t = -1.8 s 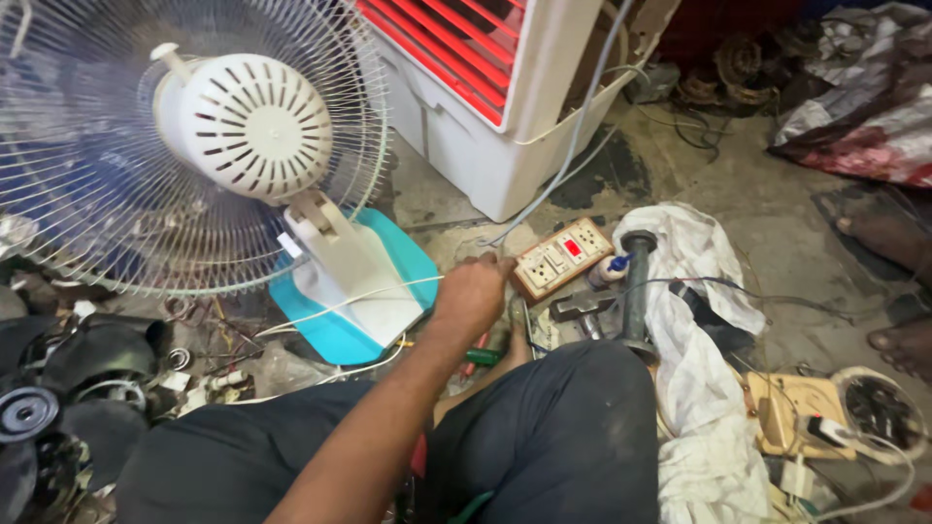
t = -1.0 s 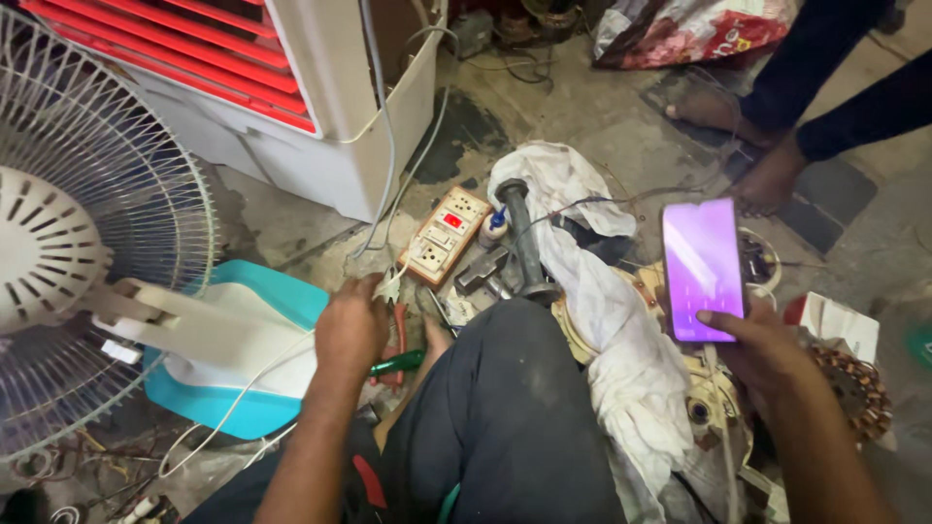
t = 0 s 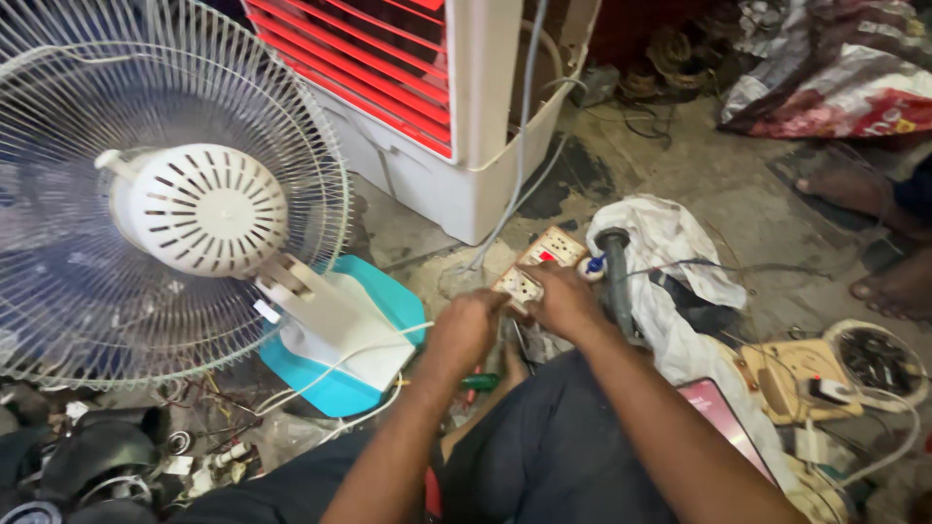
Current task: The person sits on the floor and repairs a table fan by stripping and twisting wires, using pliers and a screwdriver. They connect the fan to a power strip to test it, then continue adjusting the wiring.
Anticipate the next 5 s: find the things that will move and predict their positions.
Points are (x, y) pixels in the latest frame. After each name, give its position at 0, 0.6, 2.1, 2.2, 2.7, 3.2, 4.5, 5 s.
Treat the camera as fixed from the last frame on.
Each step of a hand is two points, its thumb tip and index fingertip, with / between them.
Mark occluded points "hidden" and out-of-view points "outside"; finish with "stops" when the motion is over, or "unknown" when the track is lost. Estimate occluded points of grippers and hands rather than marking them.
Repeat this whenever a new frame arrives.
wooden power strip with red light: (539, 268) (642, 254) (802, 162) (806, 157) (725, 103) stops
white fan power cord with plug: (417, 329) (596, 323) (806, 163) (813, 164) (818, 204) (778, 125) (695, 4) (699, 12)
left hand: (498, 306)/(510, 296) (477, 389)/(479, 383) (738, 191)/(730, 191) (740, 186)/(732, 186) (702, 228)/(703, 233) (707, 164)/(700, 160) (677, 73)/(675, 72) (668, 46)/(665, 36)
right hand: (525, 300)/(515, 258) (678, 277)/(664, 269) (858, 120)/(856, 116) (860, 129)/(857, 125) (912, 96)/(898, 102) (847, 134)/(812, 104) (786, 95)/(783, 91) (808, 82)/(799, 84)

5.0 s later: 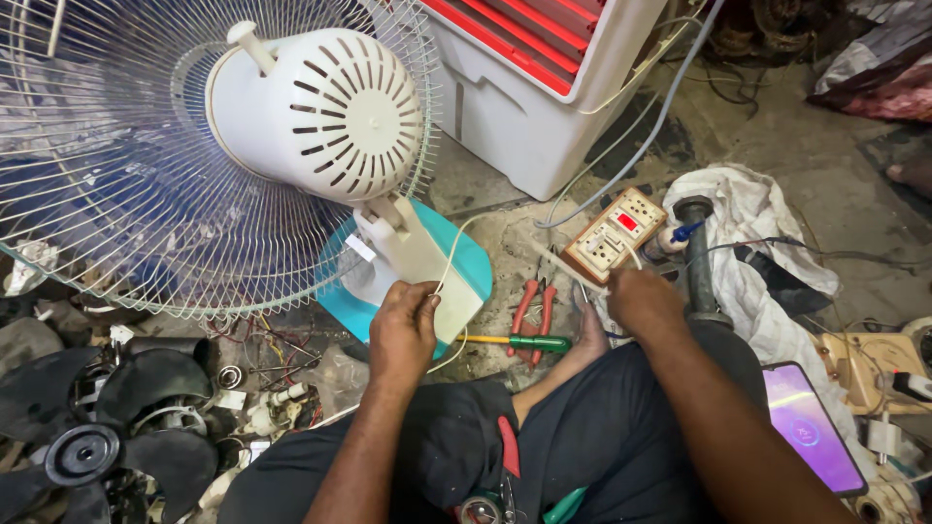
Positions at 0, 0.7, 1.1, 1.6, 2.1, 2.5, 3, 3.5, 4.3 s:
wooden power strip with red light: (616, 234) (616, 234) (616, 234) (616, 234) (616, 234) (518, 255) (476, 270) (453, 275) (374, 265)
white fan power cord with plug: (502, 229) (451, 265) (467, 370) (432, 371) (405, 377) (395, 369) (350, 393) (345, 380) (322, 408)
left hand: (434, 297)/(434, 285) (386, 336)/(390, 328) (364, 346)/(371, 338) (328, 344)/(336, 336) (296, 352)/(305, 344) (288, 352)/(296, 345) (229, 374)/(240, 366) (217, 377)/(226, 371) (196, 422)/(209, 396)
right hand: (610, 289)/(611, 281) (537, 287)/(539, 275) (556, 288)/(565, 284) (516, 278)/(521, 267) (504, 289)/(515, 282) (483, 272)/(491, 252) (435, 292)/(445, 276) (430, 257)/(425, 259) (428, 272)/(414, 275)

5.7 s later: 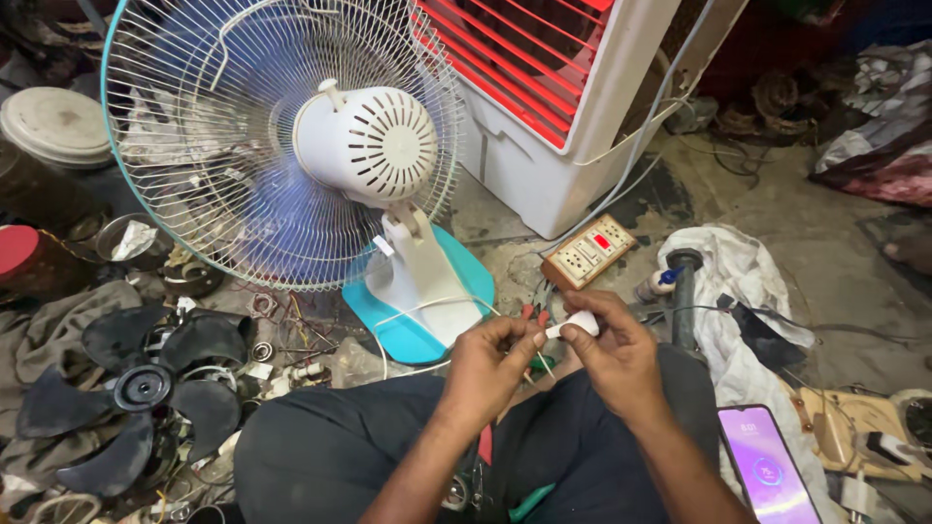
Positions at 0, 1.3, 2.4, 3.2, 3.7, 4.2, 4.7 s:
wooden power strip with red light: (588, 252) (588, 252) (588, 252) (588, 252) (576, 219) (595, 239) (598, 237)
white fan power cord with plug: (542, 338) (462, 287) (465, 288) (532, 269) (504, 226) (525, 244) (579, 286)
red-handled wire stripper: (484, 454) (485, 470) (681, 368) (634, 384) stops
left hand: (542, 335)/(543, 335) (433, 292)/(444, 282) (457, 243)/(467, 244) (542, 263)/(548, 247) (476, 276)/(477, 258) (498, 290)/(503, 274) (553, 336)/(557, 333)
right hand: (564, 333)/(570, 298) (485, 448)/(471, 424) (687, 373)/(695, 368) (559, 270)/(560, 246) (545, 187)/(559, 186) (560, 226)/(574, 212) (566, 224)/(575, 238)

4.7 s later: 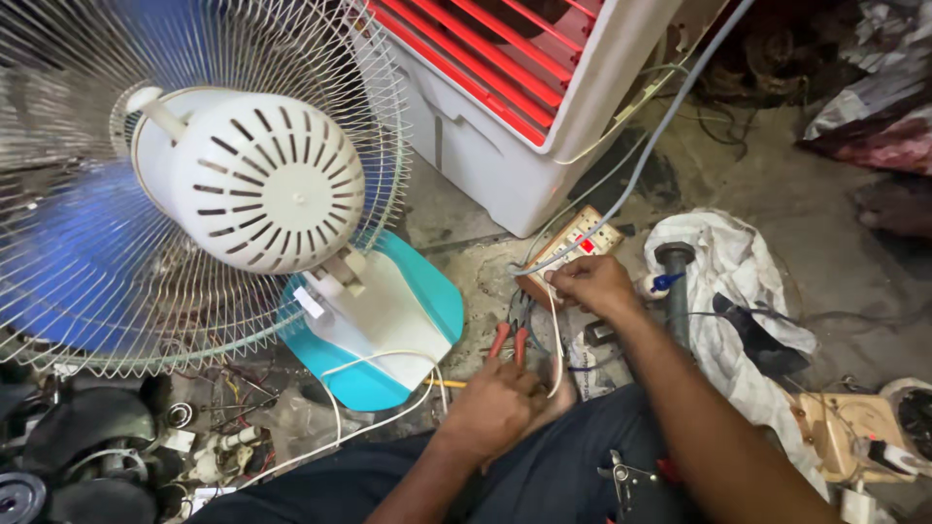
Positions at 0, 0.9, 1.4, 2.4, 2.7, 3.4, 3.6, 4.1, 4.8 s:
wooden power strip with red light: (571, 256) (566, 251) (573, 252) (578, 251) (586, 248) (584, 240) (580, 234) (565, 226) (560, 223)
white fan power cord with plug: (558, 342) (582, 352) (587, 347) (582, 333) (601, 343) (601, 331) (593, 316) (578, 322) (575, 317)
left hand: (533, 406)/(536, 399) (546, 293)/(525, 284) (550, 297)/(523, 271) (561, 295)/(532, 267) (560, 289)/(530, 262) (560, 284)/(530, 264) (555, 275)/(529, 256) (539, 270)/(534, 244) (537, 267)/(529, 243)
right hand: (540, 268)/(549, 279) (580, 277)/(579, 268) (580, 259)/(579, 262) (572, 234)/(582, 231) (585, 261)/(595, 255) (574, 254)/(575, 249) (570, 228)/(574, 231) (548, 258)/(560, 261) (552, 245)/(565, 249)

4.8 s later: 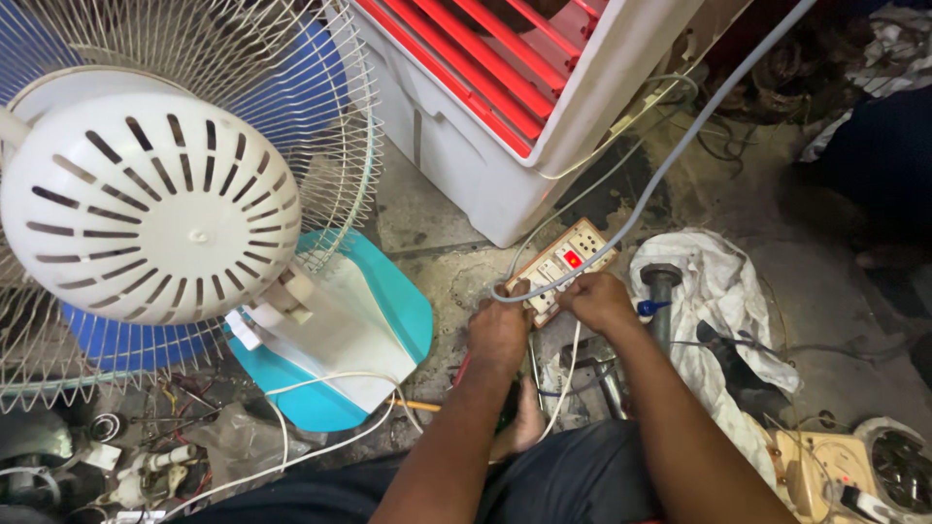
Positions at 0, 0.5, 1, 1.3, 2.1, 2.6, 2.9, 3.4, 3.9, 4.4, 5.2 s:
wooden power strip with red light: (561, 271) (558, 271) (562, 272) (558, 279) (568, 275) (570, 279) (566, 282) (570, 279) (572, 277) (577, 270) (583, 250)
white fan power cord with plug: (569, 377) (561, 370) (575, 376) (565, 383) (581, 378) (573, 384) (564, 383) (560, 379) (575, 375) (579, 357) (589, 331)
left hand: (531, 315)/(525, 286) (531, 313)/(526, 291) (536, 295)/(530, 284) (520, 291)/(528, 307) (524, 279)/(539, 285) (530, 289)/(539, 303) (536, 305)/(533, 294) (529, 293)/(530, 291) (532, 290)/(542, 305) (547, 291)/(544, 284) (558, 268)/(544, 255)
right hand: (550, 294)/(563, 298) (545, 275)/(559, 285) (563, 295)/(576, 297) (551, 296)/(558, 305) (574, 294)/(582, 302) (554, 301)/(558, 308) (549, 293)/(547, 294) (550, 280)/(560, 294) (567, 294)/(582, 294) (570, 267)/(581, 262) (585, 231)/(583, 240)

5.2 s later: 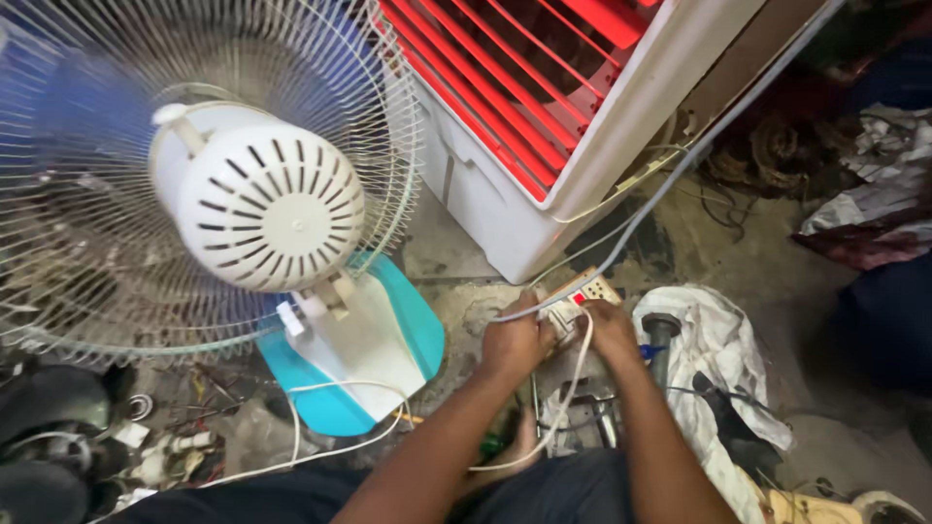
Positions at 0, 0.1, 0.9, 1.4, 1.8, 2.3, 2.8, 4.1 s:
wooden power strip with red light: (571, 307) (560, 318) (562, 409) stops
white fan power cord with plug: (572, 386) (569, 412) hidden hidden hidden outside outside outside
left hand: (547, 321)/(534, 308) (530, 357)/(524, 332) outside outside outside outside outside (419, 518)/(394, 445)
right hand: (575, 290)/(574, 298) (586, 292)/(591, 300) outside outside/(429, 508) outside outside outside outside

